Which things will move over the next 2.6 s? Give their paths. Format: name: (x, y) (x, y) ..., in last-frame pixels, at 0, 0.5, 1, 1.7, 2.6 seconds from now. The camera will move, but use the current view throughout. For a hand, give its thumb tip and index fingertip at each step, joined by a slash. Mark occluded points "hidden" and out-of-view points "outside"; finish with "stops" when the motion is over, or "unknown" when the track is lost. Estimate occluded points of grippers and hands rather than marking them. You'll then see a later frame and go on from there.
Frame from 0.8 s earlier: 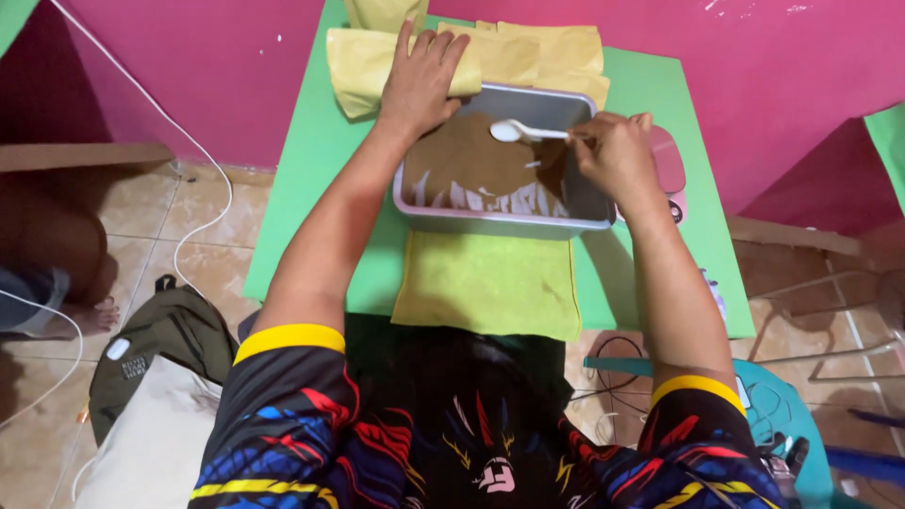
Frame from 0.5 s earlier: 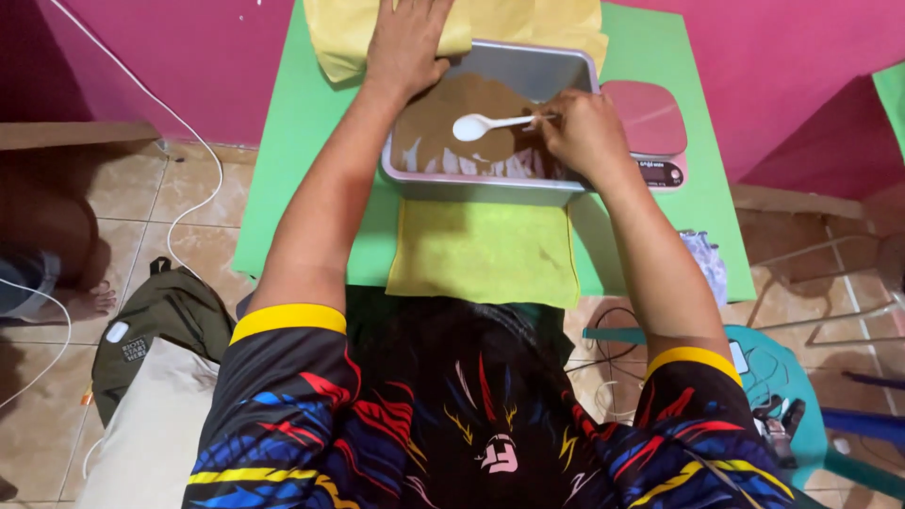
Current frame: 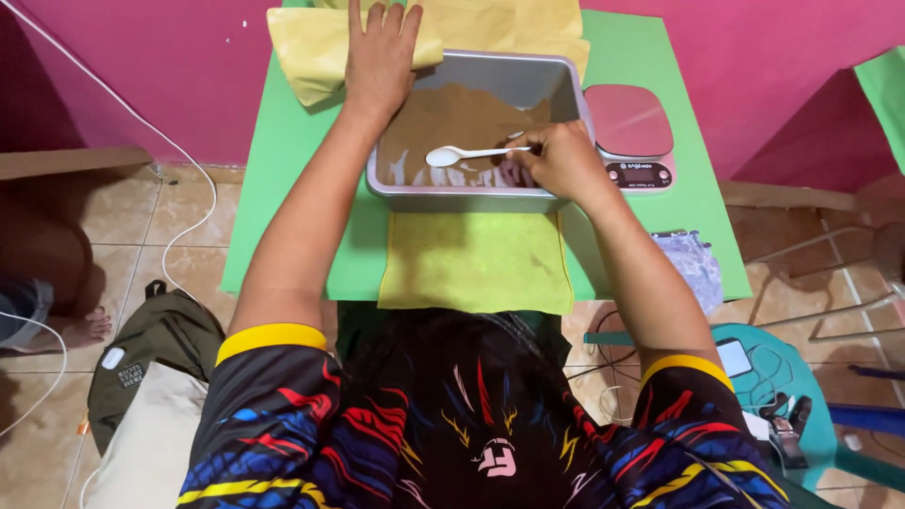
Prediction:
white plastic spoon: (471, 154) (459, 181) (495, 153) (483, 105) (490, 99)
yellow paper pouch: (351, 47) (339, 64) (343, 67) (352, 59) (355, 51)
left hand: (409, 73)/(414, 6) (392, 81)/(407, 19) (409, 92)/(406, 16) (419, 87)/(411, 12) (420, 80)/(413, 5)
right hand: (511, 152)/(504, 150) (505, 181)/(490, 174) (529, 153)/(526, 157) (524, 106)/(525, 106) (531, 102)/(524, 92)

